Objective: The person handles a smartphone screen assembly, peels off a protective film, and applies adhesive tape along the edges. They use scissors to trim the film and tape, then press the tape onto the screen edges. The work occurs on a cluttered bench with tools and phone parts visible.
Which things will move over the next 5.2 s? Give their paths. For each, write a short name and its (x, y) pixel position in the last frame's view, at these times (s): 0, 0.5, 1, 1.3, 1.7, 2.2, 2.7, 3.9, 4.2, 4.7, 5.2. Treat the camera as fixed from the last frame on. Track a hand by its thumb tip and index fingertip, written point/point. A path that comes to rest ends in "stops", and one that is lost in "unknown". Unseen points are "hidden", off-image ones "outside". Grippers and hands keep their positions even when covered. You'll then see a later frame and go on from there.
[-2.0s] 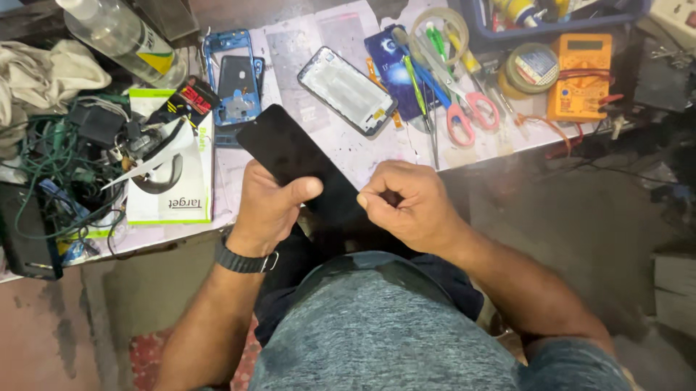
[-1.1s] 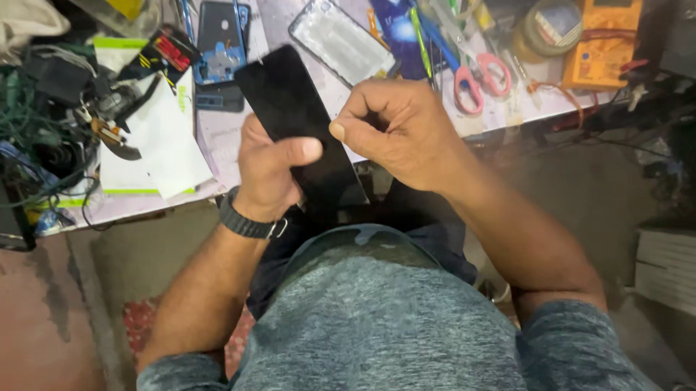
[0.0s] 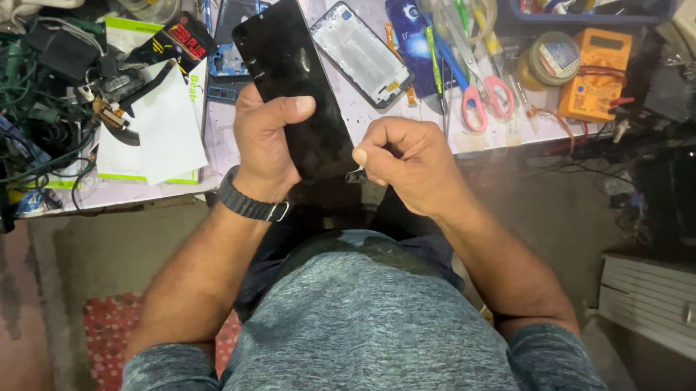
smartphone screen panel (black front, silver back): (296, 92) (295, 85) (287, 73) (299, 70) (314, 93) (312, 86) (317, 86) (312, 81) (313, 82) (304, 78) (302, 84)
pink-handled scissors: (476, 81) (476, 81) (476, 81) (476, 81) (476, 81) (476, 81) (476, 81) (380, 168) (384, 164) (401, 160) (407, 163)
left hand: (305, 104)/(307, 70) (303, 94)/(306, 71) (298, 82)/(289, 53) (308, 80)/(299, 58) (316, 94)/(324, 64) (320, 93)/(317, 68) (328, 94)/(322, 69) (309, 78)/(307, 54) (311, 82)/(310, 61) (305, 81)/(300, 55) (304, 87)/(303, 68)
right hand: (358, 154)/(367, 164) (376, 146)/(367, 156) (420, 148)/(423, 140) (506, 112)/(514, 103) (396, 126)/(381, 132) (434, 132)/(439, 126) (475, 107)/(487, 100) (351, 208)/(386, 157) (352, 205)/(391, 149) (370, 203)/(413, 155) (394, 189)/(420, 153)

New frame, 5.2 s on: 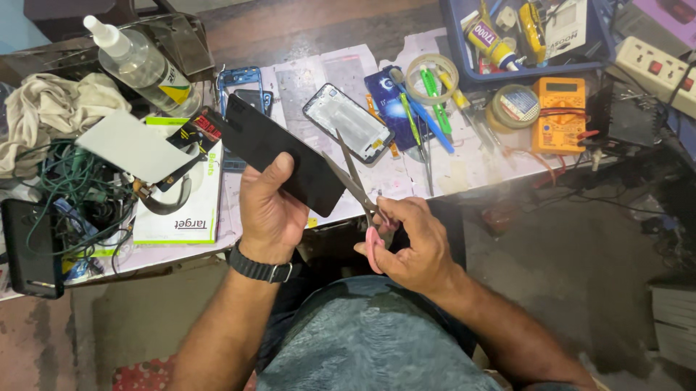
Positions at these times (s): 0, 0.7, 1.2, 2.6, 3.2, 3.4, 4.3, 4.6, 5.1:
smartphone screen panel (black front, silver back): (283, 155) (281, 155) (292, 159) (313, 166) (318, 162) (321, 164) (317, 163) (316, 166) (337, 197)
pink-handled scissors: (371, 209) (385, 214) (459, 137) stops
left hand: (284, 158)/(283, 144) (283, 159)/(280, 140) (288, 162)/(297, 141) (311, 169)/(321, 143) (314, 161)/(316, 138) (318, 163)/(320, 140) (319, 167)/(316, 147) (324, 176)/(322, 148) (349, 209)/(351, 194)
right hand: (371, 232)/(384, 199) (385, 223)/(392, 197) (456, 147)/(467, 146) (380, 197)/(369, 189) (384, 192)/(373, 185) (376, 196)/(371, 187) (373, 190)/(382, 184) (381, 188)/(380, 188) (373, 211)/(377, 214)

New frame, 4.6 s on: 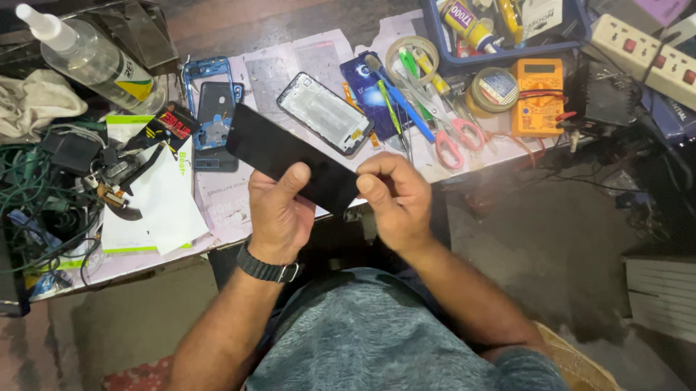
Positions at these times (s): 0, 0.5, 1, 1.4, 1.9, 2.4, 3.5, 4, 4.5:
smartphone screen panel (black front, silver back): (293, 159) (316, 190) (331, 203) (334, 212) (323, 206) (278, 178) (253, 168) (280, 166) (252, 210)
left hand: (301, 169)/(298, 139) (329, 202)/(331, 186) (345, 214)/(346, 204) (347, 221)/(348, 212) (339, 215)/(340, 199) (297, 189)/(294, 170) (266, 165)/(264, 136) (302, 167)/(306, 152) (233, 199)/(222, 169)
right hand: (361, 179)/(360, 180) (354, 203)/(359, 206) (357, 176)/(363, 181) (362, 165)/(369, 168) (350, 168)/(356, 171) (337, 218)/(347, 222) (325, 205)/(327, 211) (339, 187)/(333, 164) (333, 207)/(314, 196)

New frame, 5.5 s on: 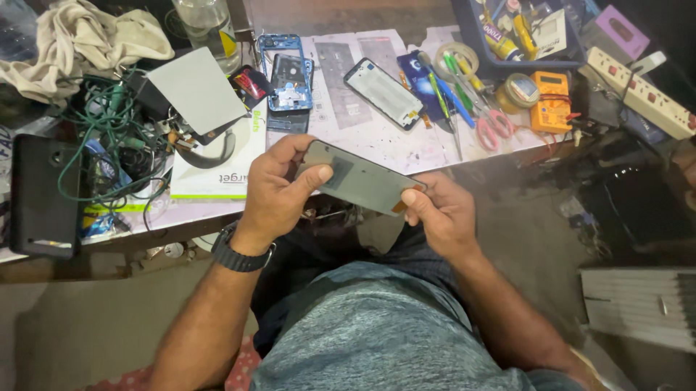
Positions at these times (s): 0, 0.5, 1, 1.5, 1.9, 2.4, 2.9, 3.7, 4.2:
smartphone screen panel (black front, silver back): (360, 180) (384, 175) (368, 140) (373, 147) stops
roll of clear tape: (457, 61) (457, 61) (457, 61) (457, 61) (457, 61) (466, 25) (423, 94) (404, 125) (407, 133)
left hand: (327, 171)/(323, 148) (346, 173)/(347, 153) (331, 133)/(336, 122) (343, 138)/(330, 124) (346, 135)/(337, 115) (369, 110)/(362, 96) (423, 120)/(407, 105) (374, 141)/(390, 122) (399, 155)/(386, 130)
right hand: (409, 195)/(406, 189) (421, 191)/(418, 192) (455, 161)/(458, 155) (515, 108)/(518, 101) (480, 91)/(478, 88) (477, 50)/(472, 43) (428, 125)/(429, 110) (438, 126)/(420, 114) (429, 144)/(417, 130)

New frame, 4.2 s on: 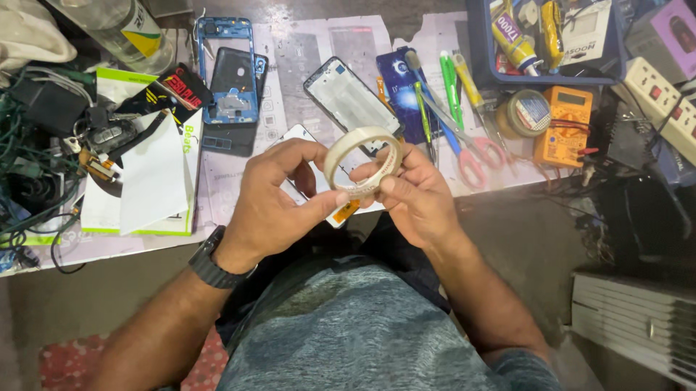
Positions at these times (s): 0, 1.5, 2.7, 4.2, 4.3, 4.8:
roll of clear tape: (363, 162) (324, 174) (335, 184) (339, 198) (341, 199) (350, 183)
left hand: (342, 199)/(328, 166) (312, 175)/(304, 154) (308, 192)/(301, 163) (327, 215)/(332, 203) (331, 222)/(334, 210) (344, 192)/(332, 178)
right hand: (389, 179)/(380, 156) (348, 207)/(352, 184) (359, 200)/(356, 174) (359, 202)/(362, 180) (363, 203)/(366, 186) (383, 170)/(372, 153)

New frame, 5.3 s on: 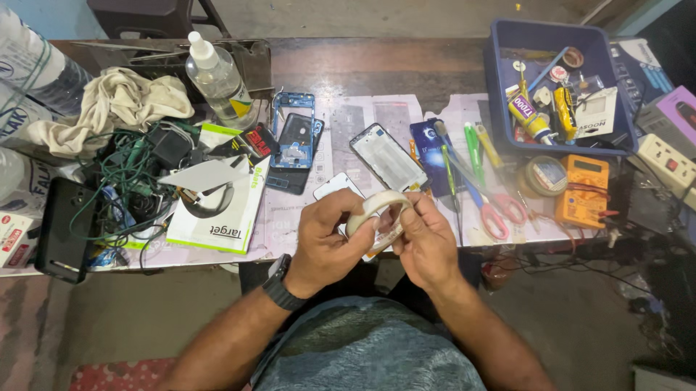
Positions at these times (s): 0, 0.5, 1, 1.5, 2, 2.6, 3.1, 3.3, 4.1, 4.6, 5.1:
roll of clear tape: (380, 220) (381, 220) (383, 228) (382, 233) (385, 212) (379, 244) (382, 241) (382, 243) stops
left hand: (375, 220)/(363, 211) (376, 227)/(362, 215) (376, 239)/(377, 226) (373, 244)/(380, 228) (375, 237)/(347, 198) (382, 249)/(371, 243) (388, 244)/(370, 239) (388, 252)/(379, 240) (391, 247)/(375, 241) (390, 248)/(373, 245) (391, 256)/(377, 248)
right hand: (408, 211)/(392, 203) (416, 215)/(397, 204) (412, 232)/(395, 211) (408, 241)/(393, 218) (384, 245)/(397, 233) (397, 242)/(395, 220) (407, 231)/(401, 215) (410, 234)/(404, 217) (412, 235)/(405, 217) (413, 234)/(404, 219) (414, 242)/(404, 226)

